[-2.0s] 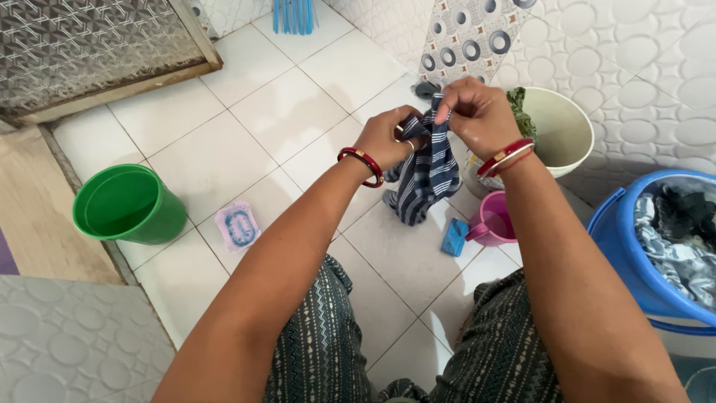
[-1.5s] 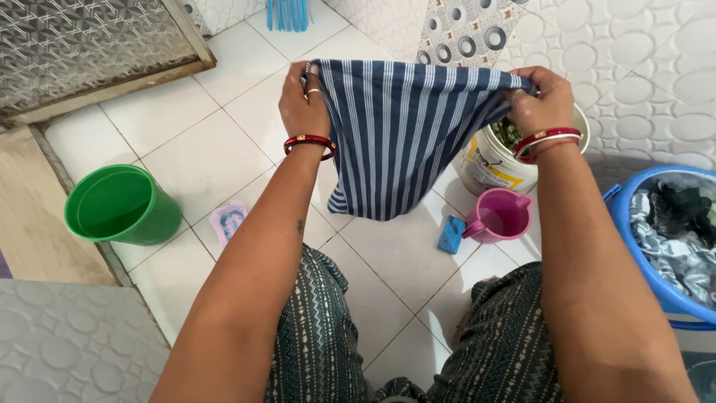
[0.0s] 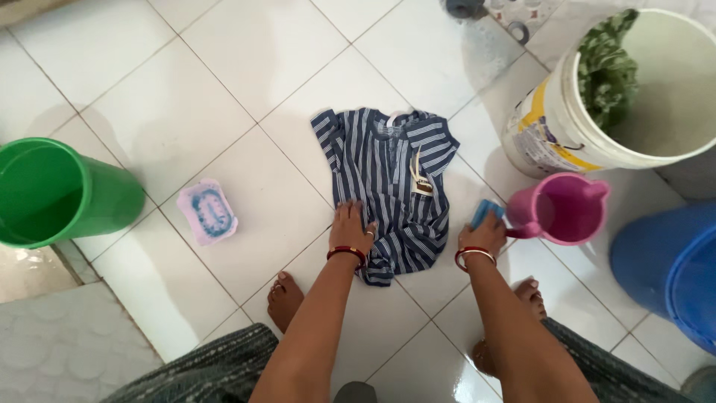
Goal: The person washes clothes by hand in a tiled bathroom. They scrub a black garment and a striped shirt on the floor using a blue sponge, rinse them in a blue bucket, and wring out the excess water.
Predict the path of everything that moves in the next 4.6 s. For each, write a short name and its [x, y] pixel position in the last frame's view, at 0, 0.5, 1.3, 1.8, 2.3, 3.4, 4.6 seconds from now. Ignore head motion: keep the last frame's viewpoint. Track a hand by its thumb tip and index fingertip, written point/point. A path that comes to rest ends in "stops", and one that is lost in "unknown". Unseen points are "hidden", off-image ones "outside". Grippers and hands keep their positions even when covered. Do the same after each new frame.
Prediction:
navy striped shirt: [388, 193] [393, 193] [382, 210] [387, 206] [394, 192] [405, 175] [394, 205]
blue soap bar: [487, 214] [449, 176] [384, 172] [357, 136] [402, 125] [273, 184] [201, 216]
left hand: [375, 225]/[358, 203] [387, 243]/[353, 205] [385, 248]/[351, 213] [386, 249]/[352, 214] [386, 250]/[352, 215] [387, 248]/[363, 212] [361, 231]/[348, 205]
right hand: [469, 225]/[493, 209] [443, 189]/[454, 173] [378, 199]/[391, 169] [356, 157]/[369, 128] [402, 140]/[422, 117] [280, 196]/[291, 183] [374, 164]/[381, 136]

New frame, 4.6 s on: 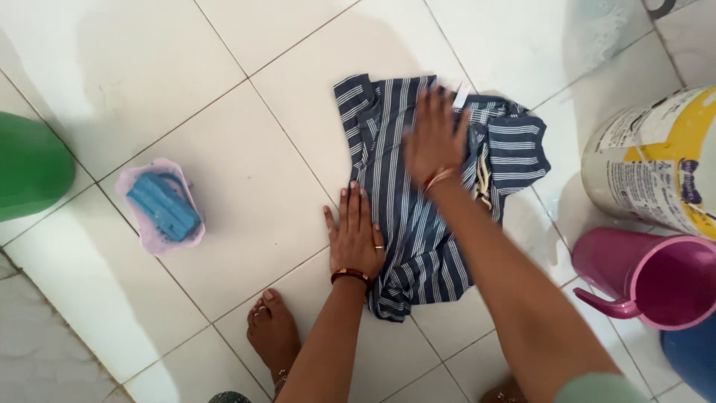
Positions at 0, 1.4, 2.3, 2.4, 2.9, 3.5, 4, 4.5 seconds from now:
navy striped shirt: [420, 201] [424, 225] [422, 233] [419, 222] [422, 200] [417, 206] [432, 198] [439, 163]
left hand: [374, 228]/[360, 193] [411, 243]/[406, 213] [408, 242]/[402, 216] [407, 240]/[403, 213] [406, 241]/[403, 213] [407, 241]/[404, 214] [348, 183]/[339, 172] [369, 177]/[359, 140]
right hand: [402, 143]/[416, 105] [426, 169]/[429, 159] [413, 174]/[419, 179] [422, 159]/[421, 157] [441, 110]/[442, 110] [422, 140]/[423, 142] [503, 86]/[514, 88] [389, 189]/[398, 139]

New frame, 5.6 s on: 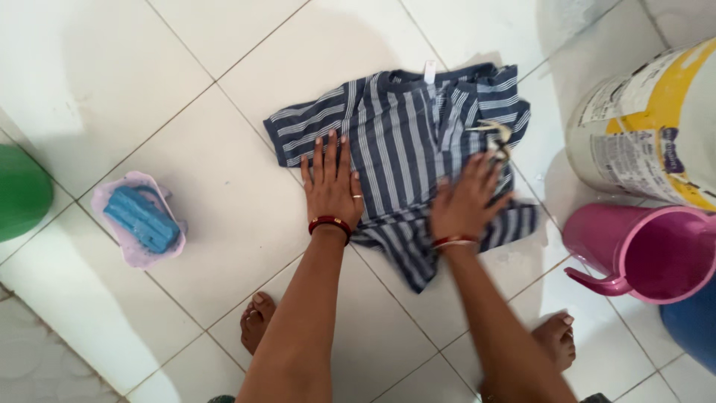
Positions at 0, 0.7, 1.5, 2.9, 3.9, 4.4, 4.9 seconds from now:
navy striped shirt: [408, 162] [446, 149] [419, 142] [411, 179] [419, 172] stops
left hand: [353, 172]/[344, 136] [414, 139]/[417, 160] [414, 100]/[399, 89] [406, 184]/[406, 183] [413, 153]/[408, 145] [392, 150]/[391, 137] [412, 151]/[404, 140]
right hand: [426, 189]/[459, 158] [513, 136]/[463, 164] [429, 95]/[439, 97] [423, 176]/[417, 179] [434, 154]/[428, 156] [443, 147]/[436, 149] [426, 142]/[432, 135]

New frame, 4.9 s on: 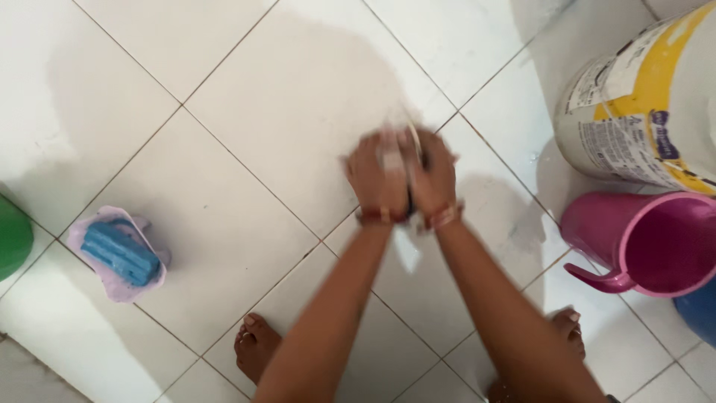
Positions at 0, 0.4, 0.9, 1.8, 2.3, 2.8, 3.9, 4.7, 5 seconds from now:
navy striped shirt: [403, 174] [412, 170] [403, 172] [400, 171] [430, 166] [637, 182] [683, 299] [611, 171] [647, 132]
left hand: [396, 155]/[386, 143] [400, 127]/[385, 102] [392, 120]/[383, 103] [413, 166]/[410, 163] [432, 184]/[417, 148] [656, 294]/outside unknown
right hand: [408, 144]/[415, 135] [417, 91]/[425, 84] [403, 103]/[409, 107] [420, 162]/[415, 170] [473, 139]/[428, 124] outside/[599, 32] unknown

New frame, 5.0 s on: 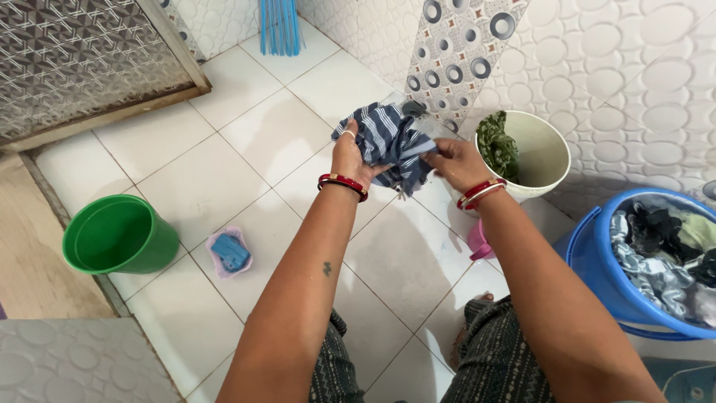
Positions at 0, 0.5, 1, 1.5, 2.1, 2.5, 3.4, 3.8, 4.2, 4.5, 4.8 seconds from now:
navy striped shirt: [389, 146] [412, 211] [395, 181] [384, 172] [406, 200] [389, 200] [414, 185] [411, 175] [399, 168] [389, 158] [375, 147]
left hand: [352, 120]/[364, 125] [405, 168]/[407, 135] [391, 133]/[395, 125] [336, 110]/[337, 104] [414, 182]/[403, 168] [411, 140]/[395, 137] [391, 182]/[391, 160] [365, 160]/[359, 154] [352, 147]/[341, 145] [341, 140]/[332, 138] [319, 108]/[321, 98]
right hand: [425, 157]/[421, 155] [412, 156]/[407, 151] [411, 198]/[425, 185] [436, 174]/[432, 162] [436, 157]/[421, 150] [421, 163]/[420, 143] [421, 131]/[416, 129] [454, 122]/[447, 125] [464, 126]/[458, 119] [466, 123]/[472, 123] [444, 101]/[446, 108]

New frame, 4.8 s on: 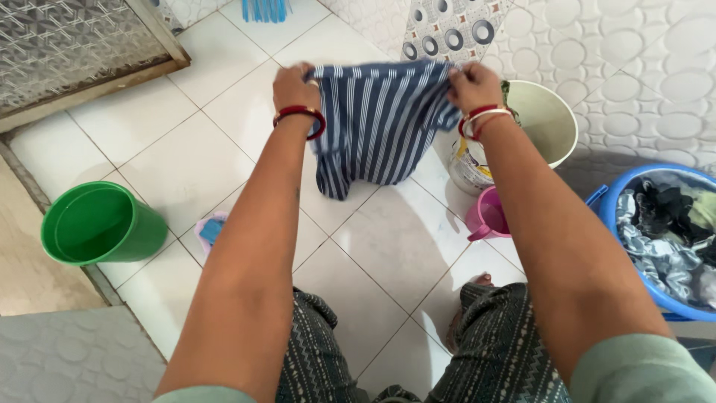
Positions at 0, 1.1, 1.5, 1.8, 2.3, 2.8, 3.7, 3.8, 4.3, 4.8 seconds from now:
navy striped shirt: [375, 123] [370, 197] stops
pink plastic mug: [490, 215] [490, 215] [518, 203] [523, 197] outside outside outside outside outside [563, 238]
left hand: [312, 79]/[313, 68] [432, 184]/[436, 182] [477, 233]/[473, 224] [471, 233]/[469, 217] [574, 180]/[597, 162] [661, 249]/[698, 222] [630, 257]/[642, 237] [629, 259]/[641, 239] [677, 220]/[678, 214] [466, 185]/[463, 189]
right hand: [452, 70]/[454, 78] [477, 198]/[477, 194] [492, 248]/[490, 227] [495, 232]/[483, 222] [608, 190]/[618, 190] [681, 240]/[689, 234] [620, 263]/[618, 255] [621, 263]/[617, 256] [666, 247]/[670, 239] [514, 257]/[497, 244]

